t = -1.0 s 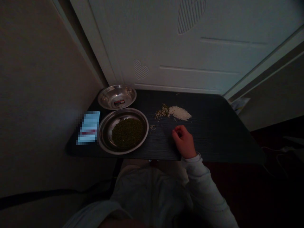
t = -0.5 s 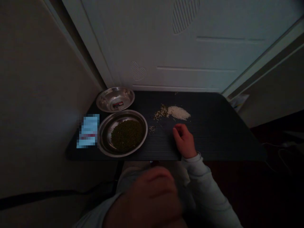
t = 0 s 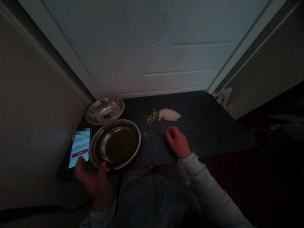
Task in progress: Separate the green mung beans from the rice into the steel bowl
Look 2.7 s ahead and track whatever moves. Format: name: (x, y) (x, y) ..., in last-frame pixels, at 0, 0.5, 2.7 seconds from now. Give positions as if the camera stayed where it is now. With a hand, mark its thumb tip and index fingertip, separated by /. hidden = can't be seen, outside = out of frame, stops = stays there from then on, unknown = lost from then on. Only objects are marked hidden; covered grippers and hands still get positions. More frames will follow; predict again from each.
clear plastic scraper: (161, 133) (170, 120) (150, 130)
left hand: (106, 161)/(79, 158) (107, 155)/(79, 153) unknown
right hand: (167, 133)/(167, 130) (176, 120)/(176, 119) (157, 129)/(156, 129)

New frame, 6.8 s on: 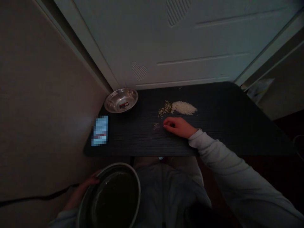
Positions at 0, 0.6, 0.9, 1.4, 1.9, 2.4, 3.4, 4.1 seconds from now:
steel bowl of mung beans: (110, 199) (159, 165) (163, 168) (162, 169) (161, 169) (159, 169) stops
clear plastic scraper: (159, 127) (158, 141) (159, 147) (163, 120) (162, 119) (159, 123) (159, 125) (159, 125)
left hand: (101, 179)/(109, 167) (146, 159)/(145, 156) (148, 161)/(149, 156) (146, 160)/(147, 157) (145, 160)/(144, 158) (145, 159)/(143, 157) (144, 160)/(143, 155) (143, 160)/(142, 154)
right hand: (165, 128)/(164, 127) (163, 138)/(165, 137) (164, 145)/(166, 144) (171, 119)/(170, 118) (168, 118)/(166, 117) (165, 122)/(163, 120) (167, 123)/(164, 122) (167, 125)/(165, 124)

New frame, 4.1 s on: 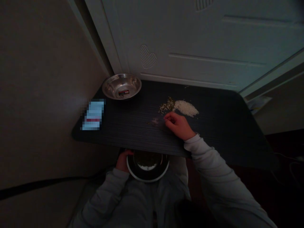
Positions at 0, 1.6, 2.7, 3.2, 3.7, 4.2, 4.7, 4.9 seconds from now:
clear plastic scraper: (159, 121) (160, 120) (157, 122) (156, 121) (158, 121) (154, 127) (160, 122) (158, 122)
right hand: (167, 122)/(165, 121) (168, 120)/(166, 119) (164, 122)/(162, 120) (164, 122)/(161, 120) (165, 122)/(162, 119) (162, 128)/(160, 126) (167, 122)/(166, 121) (164, 121)/(163, 120)

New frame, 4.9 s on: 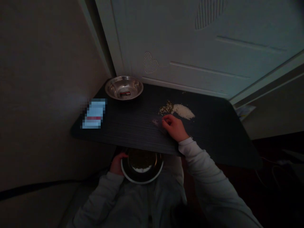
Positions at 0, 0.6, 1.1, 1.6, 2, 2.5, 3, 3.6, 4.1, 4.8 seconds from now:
steel bowl of mung beans: (142, 163) (140, 162) (136, 161) (136, 162) (136, 162) (139, 163) (142, 164) (144, 166) (140, 165) (138, 164)
clear plastic scraper: (158, 123) (150, 126) (144, 130) (135, 135) (134, 139) (136, 141) (150, 142) (160, 119) (153, 122) (141, 142)
left hand: (129, 156)/(129, 154) (126, 155)/(126, 153) (122, 155)/(123, 151) (122, 154)/(124, 150) (122, 154)/(125, 149) (126, 155)/(130, 148) unknown
right hand: (163, 122)/(163, 121) (155, 127)/(154, 124) (150, 131)/(148, 128) (141, 134)/(138, 131) (140, 138)/(138, 135) (144, 139)/(140, 136) (158, 142)/(155, 139) (165, 118)/(163, 116) (158, 119)/(156, 117) (147, 142)/(143, 140)

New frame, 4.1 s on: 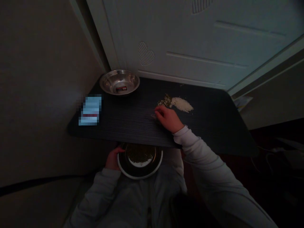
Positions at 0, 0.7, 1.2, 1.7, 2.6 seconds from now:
steel bowl of mung beans: (140, 159) (138, 158) (145, 160) (153, 161) (152, 161)
clear plastic scraper: (152, 116) (140, 137) (165, 110) (165, 110) (165, 115)
right hand: (156, 113)/(154, 111) (146, 136)/(142, 135) (173, 108)/(170, 106) (173, 110)/(169, 108) (172, 114)/(169, 113)

